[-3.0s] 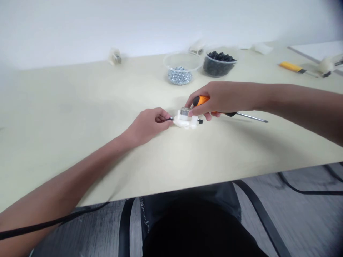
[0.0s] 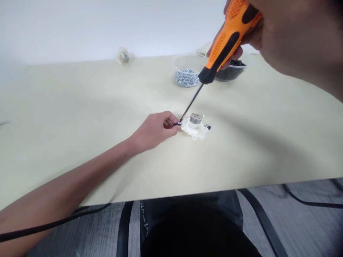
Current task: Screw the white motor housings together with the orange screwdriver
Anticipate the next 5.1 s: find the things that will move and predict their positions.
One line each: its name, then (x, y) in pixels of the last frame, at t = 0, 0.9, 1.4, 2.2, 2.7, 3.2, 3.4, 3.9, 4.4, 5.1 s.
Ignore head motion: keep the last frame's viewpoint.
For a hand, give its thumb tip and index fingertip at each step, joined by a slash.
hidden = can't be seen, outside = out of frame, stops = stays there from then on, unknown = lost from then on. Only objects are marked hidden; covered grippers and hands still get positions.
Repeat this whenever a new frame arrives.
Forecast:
orange and black screwdriver: hidden hidden hidden (231, 55) (238, 57) (233, 49) (232, 46) (235, 43) (236, 48) (236, 48)
left hand: (181, 128)/(176, 127) (179, 127)/(176, 126) (179, 126)/(176, 125) (180, 119)/(177, 120) stops

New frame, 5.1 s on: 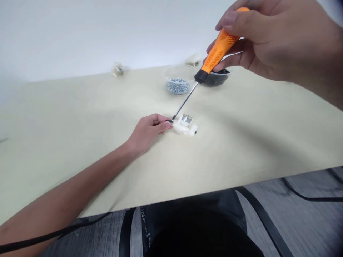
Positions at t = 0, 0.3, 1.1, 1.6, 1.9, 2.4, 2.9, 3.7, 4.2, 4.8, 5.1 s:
orange and black screwdriver: (211, 62) (212, 60) (211, 61) (198, 79) (208, 76) (223, 71) (227, 71) (232, 67) (230, 72) (228, 72) (228, 72)
right hand: (224, 19)/(221, 28) (219, 21)/(214, 26) (222, 30)/(216, 29) (201, 58)/(199, 59) unknown

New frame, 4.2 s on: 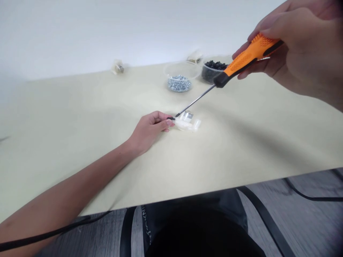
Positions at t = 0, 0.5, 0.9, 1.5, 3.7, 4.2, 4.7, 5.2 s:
orange and black screwdriver: (235, 67) (232, 67) (232, 67) (232, 68) hidden hidden hidden (233, 88)
white motor housing with black tabs: (187, 121) (187, 122) (187, 122) (187, 123) (187, 129) (186, 128) (185, 128) (186, 123)
left hand: (175, 121)/(170, 122) (175, 121)/(170, 123) (176, 122)/(170, 123) (176, 122)/(171, 122) (174, 125)/(171, 123) (173, 125)/(170, 123) (173, 123)/(172, 121) (184, 125)/(175, 117)
right hand: (260, 31)/(262, 44) (256, 29)/(252, 45) (256, 28)/(252, 42) (259, 32)/(259, 45) unknown

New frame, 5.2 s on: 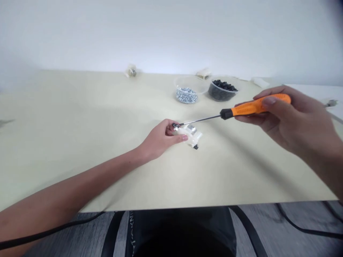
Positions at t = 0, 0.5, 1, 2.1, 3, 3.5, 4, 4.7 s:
orange and black screwdriver: (238, 110) (273, 93) hidden (222, 129) (228, 125) (219, 126) (242, 114) (208, 129)
white motor housing with black tabs: (189, 134) (185, 130) (191, 128) (198, 126) (205, 125) (186, 100) (165, 111) (164, 111)
left hand: (188, 136)/(180, 127) (183, 133)/(174, 127) (188, 135)/(171, 125) (178, 138)/(174, 126) (177, 133)/(178, 123) (198, 95)/(195, 92) (171, 109)/(170, 102) (167, 112)/(170, 105)
right hand: (259, 100)/(258, 101) (284, 58)/(274, 70) unknown

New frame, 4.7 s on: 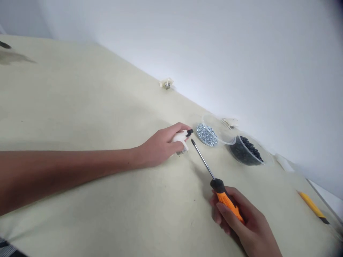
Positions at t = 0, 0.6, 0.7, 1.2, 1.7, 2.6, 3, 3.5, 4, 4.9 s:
white motor housing with black tabs: (181, 140) (178, 146) (178, 146) (178, 147) (179, 146) (182, 154) stops
left hand: (185, 144)/(192, 138) (187, 130)/(190, 139) (188, 131)/(190, 140) (187, 131)/(190, 140) (187, 131)/(189, 139) (190, 136)/(192, 149) (189, 135)/(192, 148) (190, 135)/(191, 149) (191, 136)/(192, 149) (192, 137)/(192, 150)
right hand: (218, 199)/(214, 198) (214, 198)/(214, 193) (214, 198)/(214, 194) (213, 198)/(212, 195) (213, 199)/(213, 194) (213, 199)/(218, 194) (212, 198)/(213, 192) (211, 194)/(210, 191) (214, 194)/(213, 188) (217, 192)/(218, 184)

